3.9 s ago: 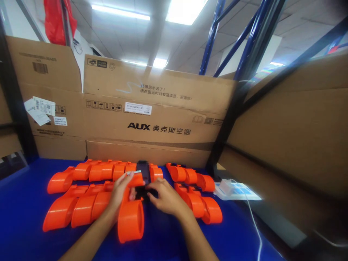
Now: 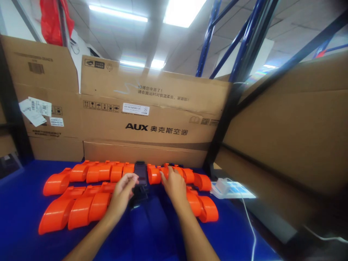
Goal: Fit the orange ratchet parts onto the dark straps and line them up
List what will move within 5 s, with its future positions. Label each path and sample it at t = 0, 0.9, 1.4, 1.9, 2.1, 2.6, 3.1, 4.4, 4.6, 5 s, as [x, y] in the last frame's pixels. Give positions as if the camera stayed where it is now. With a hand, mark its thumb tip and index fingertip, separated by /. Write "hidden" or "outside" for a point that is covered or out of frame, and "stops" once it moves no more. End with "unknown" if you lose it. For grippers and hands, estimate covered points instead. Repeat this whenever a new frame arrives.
orange plastic dispenser part: [193, 202] [185, 200] [183, 198] [172, 183] [148, 188] [134, 206] [141, 206] [126, 204] [128, 206] [130, 210]
left hand: [136, 176]/[138, 177] [141, 180]/[141, 183] [141, 181]/[141, 183] [143, 183]/[147, 179] [136, 177]/[143, 174] [136, 176]/[136, 173] [138, 176]/[138, 172] [126, 176]/[128, 177] unknown
right hand: [163, 171]/[168, 166] [185, 195]/[189, 190] [192, 186]/[192, 187] [179, 178]/[178, 175] [152, 189]/[152, 180] [148, 174]/[148, 182] [147, 182]/[149, 189] [151, 182]/[148, 182] [155, 186]/[151, 183] [157, 197]/[152, 197]

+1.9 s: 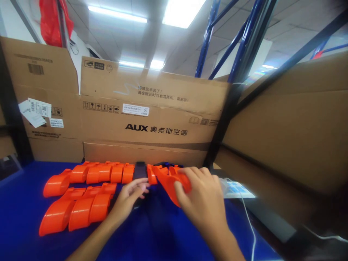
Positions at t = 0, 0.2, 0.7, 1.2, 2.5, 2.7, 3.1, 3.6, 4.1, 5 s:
orange plastic dispenser part: [173, 184] [149, 189] [135, 207] [142, 208] [127, 206] [128, 207] [131, 211] [144, 214] [143, 221] [143, 214]
left hand: [144, 185]/[147, 180] [136, 179]/[143, 175] [136, 177]/[136, 174] [138, 177]/[138, 173] [127, 178]/[129, 178] unknown
right hand: [179, 179]/[179, 176] [153, 190]/[153, 182] [149, 175]/[148, 183] [148, 183]/[150, 190] [151, 183]/[149, 183] [156, 187]/[151, 184] [157, 199]/[153, 198] [150, 186]/[149, 176] [150, 188]/[147, 185] [152, 188]/[144, 176]

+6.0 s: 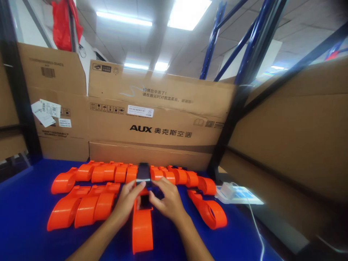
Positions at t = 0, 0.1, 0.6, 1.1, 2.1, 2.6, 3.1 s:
orange plastic dispenser part: [142, 221] [143, 221] [135, 216] [139, 221] [129, 213] [135, 223] [142, 226]
left hand: [145, 181]/[147, 186] [145, 182]/[148, 187] [138, 177]/[142, 186] [144, 180]/[145, 186] [127, 169]/[130, 192] [139, 177]/[144, 188] [149, 189]/[148, 185]
right hand: [152, 190]/[150, 182] [152, 190]/[149, 184] [170, 179]/[169, 184] [161, 184]/[158, 180] [162, 185]/[159, 184] [158, 181]/[155, 182] [154, 183]/[154, 185]

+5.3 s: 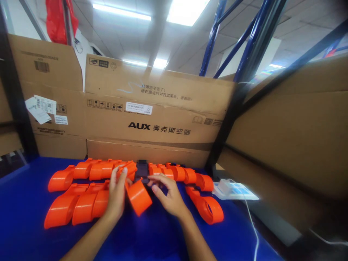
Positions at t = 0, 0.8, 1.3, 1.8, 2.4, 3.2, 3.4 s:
orange plastic dispenser part: hidden [189, 194] [192, 203] stops
orange plastic dispenser part: [208, 207] [208, 207] [208, 207] [210, 212] [205, 188] [147, 198] [137, 200]
right hand: [152, 186]/[148, 177] [186, 183]/[192, 182] [203, 190]/[207, 187] [204, 194]/[210, 197] [197, 178]/[206, 179] [153, 169]/[152, 175] [149, 176]/[149, 182]

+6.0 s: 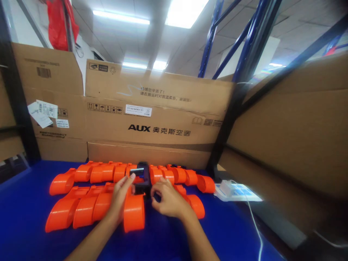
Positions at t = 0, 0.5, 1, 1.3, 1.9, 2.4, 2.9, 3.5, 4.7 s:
orange plastic dispenser part: [134, 207] [141, 215] [141, 215] [142, 216] [141, 214] [142, 215] [144, 218] [136, 220] [138, 220]
left hand: [135, 174]/[133, 185] [143, 181]/[144, 184] [143, 181]/[143, 184] [143, 182]/[143, 186] [140, 178]/[138, 189] [143, 181]/[142, 187] [144, 181]/[145, 184] [140, 179]/[141, 186] [143, 181]/[143, 187]
right hand: [157, 199]/[153, 198] [150, 187]/[150, 172] [148, 188]/[146, 175] [148, 188]/[144, 180] [150, 188]/[144, 174] [151, 190]/[144, 179] [150, 188]/[148, 179] [164, 173]/[161, 176] [149, 187]/[145, 180]

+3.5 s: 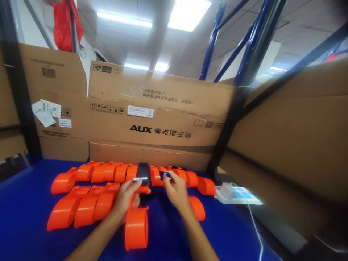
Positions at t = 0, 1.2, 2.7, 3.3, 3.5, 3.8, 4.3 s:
orange plastic dispenser part: [136, 220] [139, 220] [139, 222] [139, 213] [126, 205] [120, 204] [136, 203]
small shiny dark strip: hidden [140, 180] [143, 182] [148, 175] [159, 170] [140, 191] hidden
left hand: [141, 179]/[142, 187] [144, 182]/[144, 187] [145, 184]/[147, 185] [142, 181]/[140, 178] [127, 172]/[130, 183] [122, 169]/[125, 185] [133, 174]/[136, 178]
right hand: [165, 174]/[161, 177] [149, 188]/[146, 181] [151, 181]/[148, 181] [157, 174]/[156, 176] [165, 170]/[163, 173] [144, 192]/[145, 192] [151, 184]/[148, 185]

